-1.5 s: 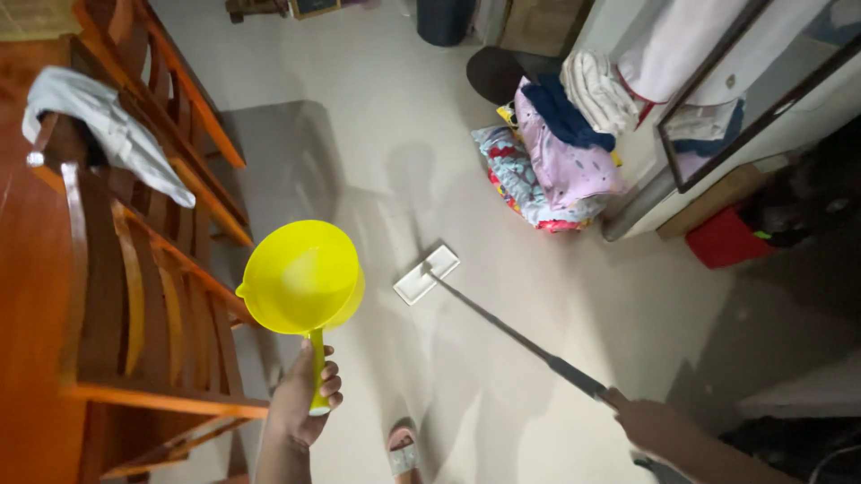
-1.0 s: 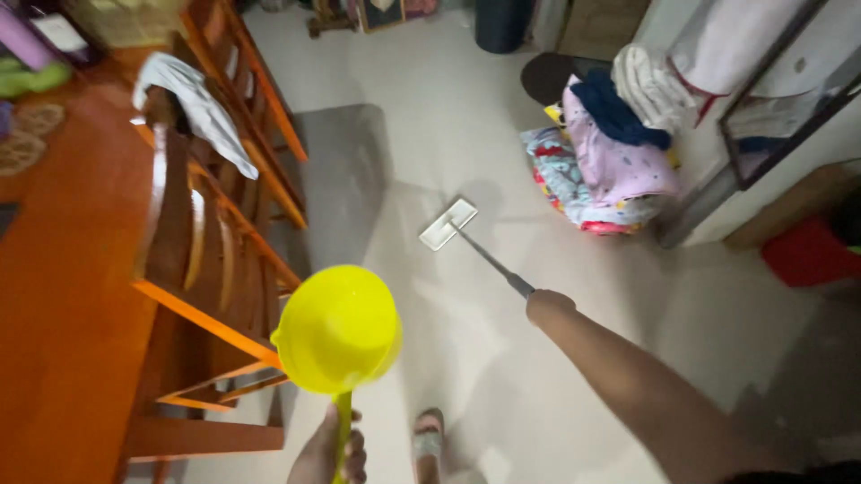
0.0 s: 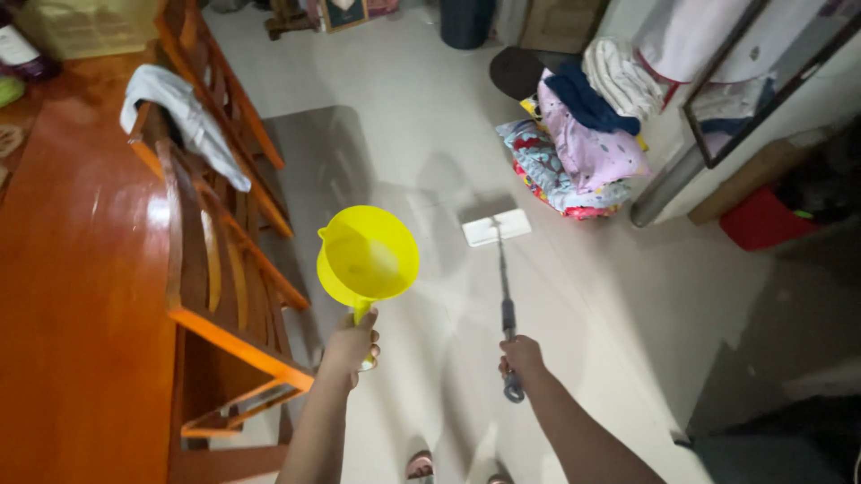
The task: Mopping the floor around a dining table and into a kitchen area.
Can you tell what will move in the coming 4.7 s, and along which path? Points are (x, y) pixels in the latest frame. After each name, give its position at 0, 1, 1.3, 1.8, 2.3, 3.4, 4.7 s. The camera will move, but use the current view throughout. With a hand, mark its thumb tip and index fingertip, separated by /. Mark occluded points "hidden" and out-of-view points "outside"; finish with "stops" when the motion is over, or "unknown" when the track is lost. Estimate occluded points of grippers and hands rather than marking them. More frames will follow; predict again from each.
yellow plastic dipper: (367, 259) (394, 205) (410, 194) (382, 212) (322, 296) (157, 422) (71, 430)
flat mop with grey handle: (504, 289) (499, 276) (500, 280) (516, 314) (526, 358) (391, 387) (378, 429)
left hand: (375, 311)/(375, 319) (394, 250)/(380, 250) (406, 240)/(392, 240) (378, 251)/(379, 265) (309, 365)/(326, 384) outside outside
right hand: (500, 343)/(506, 341) (487, 311)/(486, 319) (492, 321)/(491, 331) (516, 383)/(517, 397) (572, 443)/(582, 425) (369, 397)/(366, 408) (371, 457)/(372, 469)

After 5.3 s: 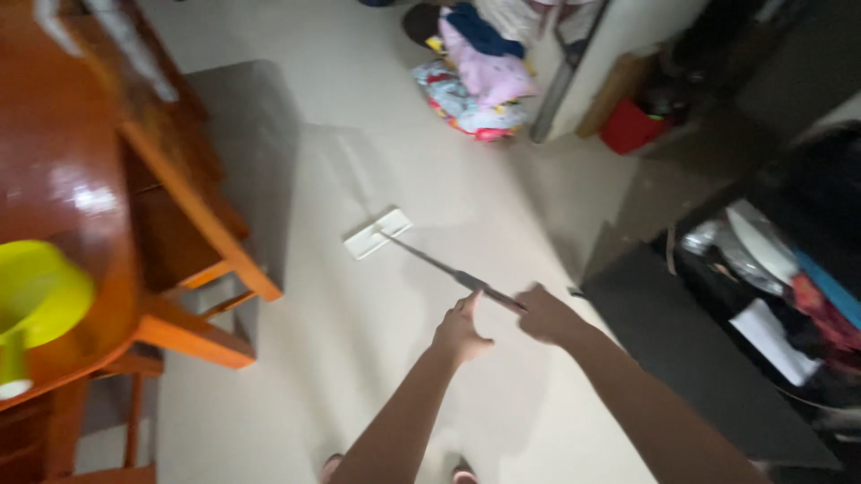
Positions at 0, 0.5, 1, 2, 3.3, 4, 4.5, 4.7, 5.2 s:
flat mop with grey handle: (444, 269) (434, 207) (417, 123) (516, 101) (422, 70) (431, 54) (388, 65) (411, 62) (377, 76)
left hand: (488, 338)/(471, 290) (484, 230)/(482, 230) (465, 143)/(459, 147) (570, 103)/(561, 111) (464, 73)/(456, 77) (470, 27)/(461, 32) (424, 64)/(419, 64) (443, 46)/(442, 56) (396, 64)/(399, 77)
right hand: (525, 318)/(517, 306) (474, 226)/(476, 228) (457, 118)/(462, 126) (587, 69)/(593, 85) (493, 61)/(491, 61) outside (437, 24)/(439, 26) (456, 3)/(461, 8) (413, 30)/(414, 30)

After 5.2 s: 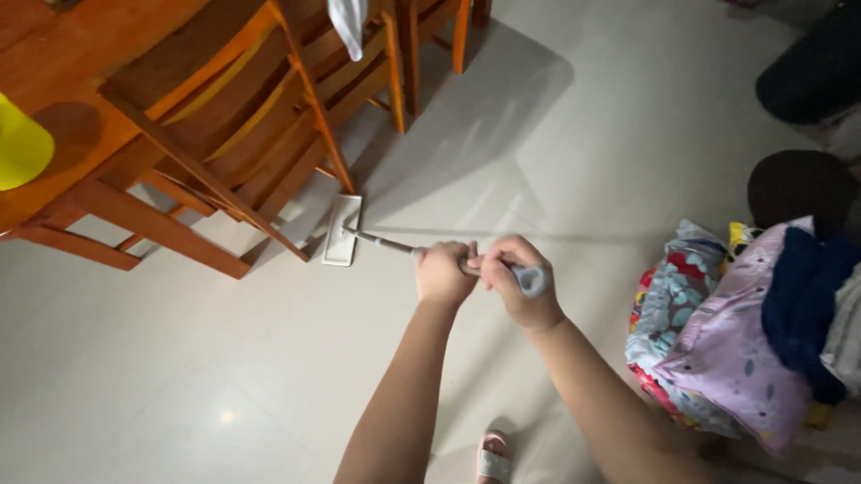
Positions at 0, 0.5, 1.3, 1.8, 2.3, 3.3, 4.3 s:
flat mop with grey handle: (408, 250) (322, 241) (357, 230) (309, 255) (460, 305) (439, 210) (426, 219)
left hand: (481, 253)/(472, 267) (396, 246)/(389, 263) (445, 231)/(433, 239) (370, 299)/(356, 287) (519, 319)/(495, 307) (447, 279)/(441, 243) (368, 334)/(361, 326)
right hand: (492, 264)/(495, 265) (388, 293)/(389, 296) (458, 254)/(448, 251) (342, 342)/(347, 333) (528, 372)/(536, 372) (492, 270)/(494, 257) (477, 272)/(480, 259)

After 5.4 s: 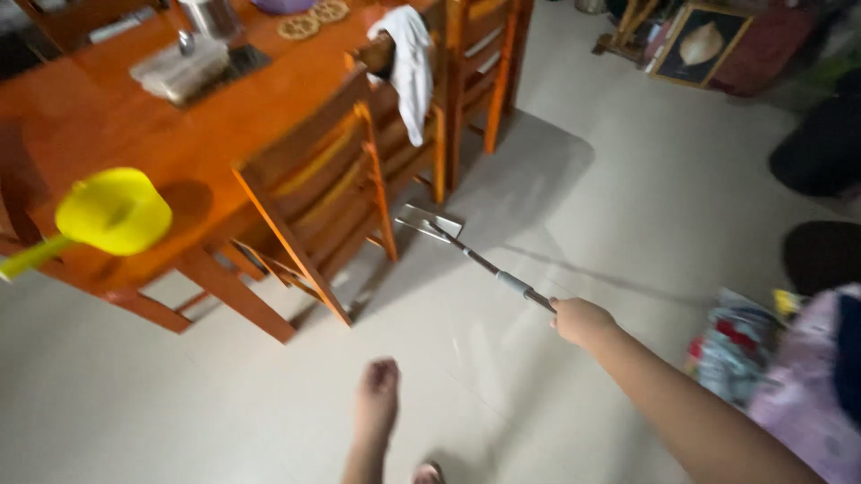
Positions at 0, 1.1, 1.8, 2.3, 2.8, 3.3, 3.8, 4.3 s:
flat mop with grey handle: (491, 269) (587, 415) outside (551, 395) outside outside outside outside
left hand: (392, 370)/(392, 368) (385, 418)/(383, 406) (369, 474)/(368, 458) (346, 453)/(347, 439) (312, 478)/(323, 462) outside outside (231, 473)/(251, 474)
right hand: (555, 320)/(554, 301) outside outside outside/(568, 482) outside outside outside outside

